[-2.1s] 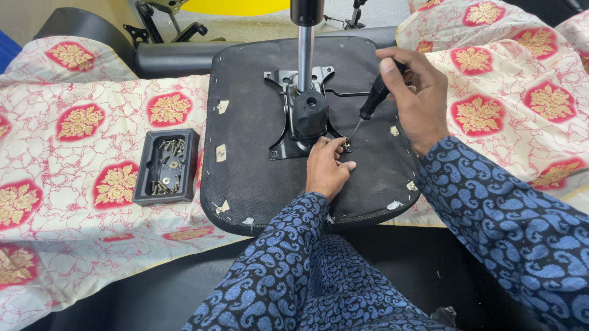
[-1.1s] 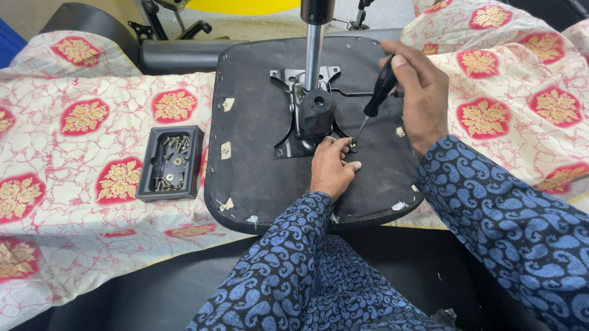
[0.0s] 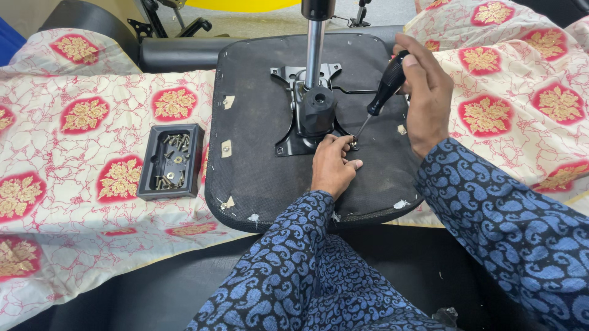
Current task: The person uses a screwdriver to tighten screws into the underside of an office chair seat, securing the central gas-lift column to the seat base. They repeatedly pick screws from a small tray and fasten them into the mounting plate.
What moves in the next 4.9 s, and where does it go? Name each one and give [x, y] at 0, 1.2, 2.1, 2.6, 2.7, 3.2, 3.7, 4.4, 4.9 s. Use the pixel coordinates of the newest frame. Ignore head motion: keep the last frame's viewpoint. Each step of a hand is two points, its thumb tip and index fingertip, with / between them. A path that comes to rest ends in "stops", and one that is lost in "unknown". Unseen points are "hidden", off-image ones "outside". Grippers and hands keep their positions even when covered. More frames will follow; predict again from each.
black-handled screwdriver: [379, 100] [386, 94] [374, 86] [371, 92] [372, 92] [374, 100] [373, 102] [376, 99] [381, 105]
right hand: [407, 58]/[397, 37] [406, 58]/[412, 35] [388, 58]/[382, 39] [367, 68]/[376, 54] [379, 60]/[378, 53] [371, 81]/[378, 62] [381, 84]/[385, 62] [387, 72]/[393, 53] [399, 80]/[400, 57]

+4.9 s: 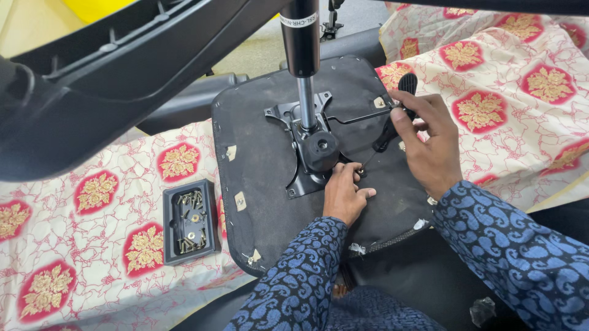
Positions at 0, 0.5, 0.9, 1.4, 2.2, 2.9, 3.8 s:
right hand: [397, 115]/[393, 93] [397, 112]/[400, 97] [401, 118]/[402, 97] [384, 112]/[380, 97] [378, 113]/[372, 87] [403, 106]/[393, 89] [409, 111]/[393, 93]

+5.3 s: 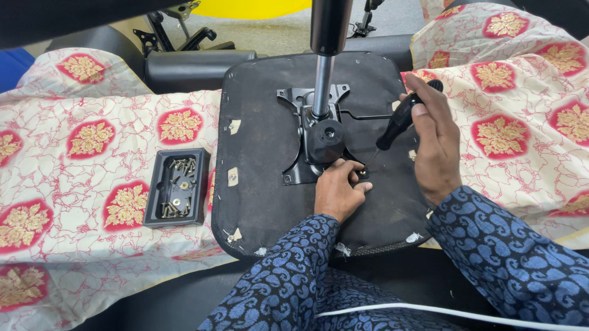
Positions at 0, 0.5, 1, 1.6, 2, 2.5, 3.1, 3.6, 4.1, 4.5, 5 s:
black-handled screwdriver: [388, 136] [391, 133] [385, 134] [397, 131] [397, 135] [389, 135] [386, 134] [382, 134] stops
right hand: [416, 104]/[409, 78] [418, 103]/[411, 78] [409, 107]/[401, 83] [426, 104]/[419, 78] [414, 100]/[418, 85] [399, 103]/[402, 85] [408, 96]/[400, 76] [393, 103]/[393, 81] [374, 110]/[378, 92] [388, 103]/[390, 75] [382, 110]/[389, 84]

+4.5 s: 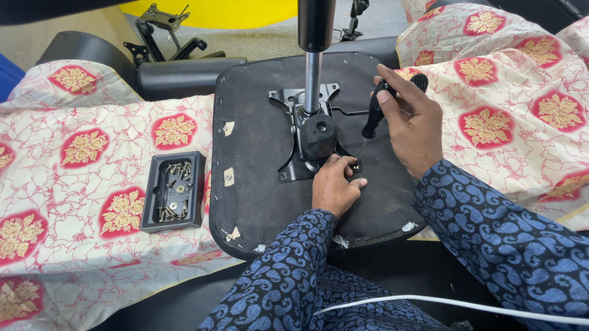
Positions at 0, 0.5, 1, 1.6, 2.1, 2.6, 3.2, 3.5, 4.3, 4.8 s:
black-handled screwdriver: [372, 124] [373, 127] [412, 129] [387, 149] stops
left hand: [365, 183]/[355, 162] [365, 183]/[355, 161] [366, 186]/[353, 158] [364, 187]/[352, 163] [314, 188]/[307, 179] [200, 189]/[185, 184] [183, 206]/[173, 192] [202, 185]/[193, 163] [185, 191]/[188, 180] [192, 197]/[194, 182]
right hand: [380, 97]/[381, 70] [375, 103]/[381, 79] [444, 101]/[459, 90] [409, 158]/[422, 156] [302, 170]/[303, 171] [214, 171]/[212, 164] [208, 190]/[199, 171] [211, 185]/[205, 168] [212, 180]/[208, 169] [213, 180]/[208, 170]

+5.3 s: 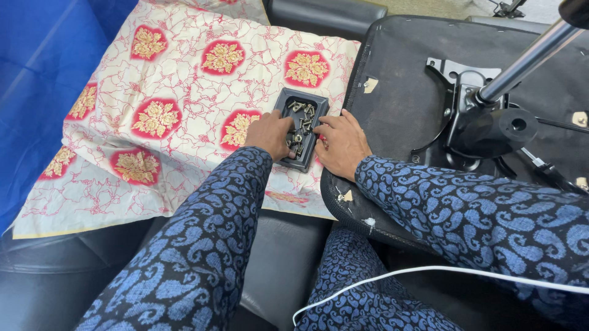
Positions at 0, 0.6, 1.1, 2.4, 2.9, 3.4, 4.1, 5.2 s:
black-handled screwdriver: [548, 171] [548, 171] [548, 171] [548, 171] [548, 171] [548, 171] [551, 189] [509, 147]
brass screw with washer: hidden hidden [290, 140] [400, 153] [413, 162] [415, 164] stops
left hand: [292, 157]/[289, 130] [282, 141]/[290, 137] [290, 145]/[290, 137] [400, 160]/[399, 152] [416, 168]/[413, 161] [417, 169]/[414, 164] [418, 170]/[416, 168] [424, 171]/[415, 168]
right hand: [319, 141]/[315, 129] [319, 142]/[316, 130] [319, 141]/[316, 129] [427, 176]/[435, 175] [429, 186]/[436, 174] [431, 182]/[442, 173] [493, 187]/[507, 176] [581, 131]/outside

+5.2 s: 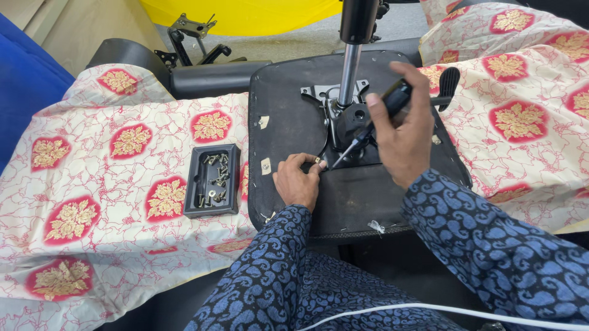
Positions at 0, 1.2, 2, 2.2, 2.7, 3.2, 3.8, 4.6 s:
black-handled screwdriver: [371, 127] [320, 124] [319, 119] [319, 115] [320, 115] [320, 116] [316, 117] [316, 117]
left hand: [323, 164]/[317, 165] [323, 164]/[316, 164] [326, 162]/[317, 157] [323, 159]/[317, 158] [320, 158]/[317, 156] [320, 160]/[315, 157] [327, 158]/[318, 159] [325, 151]/[317, 152]
right hand: [372, 99]/[399, 67] [305, 105]/[305, 84] [301, 100]/[301, 76] [309, 91]/[302, 63] [308, 91]/[306, 67] [305, 97]/[306, 77] [293, 99]/[295, 82] [305, 87]/[296, 64]

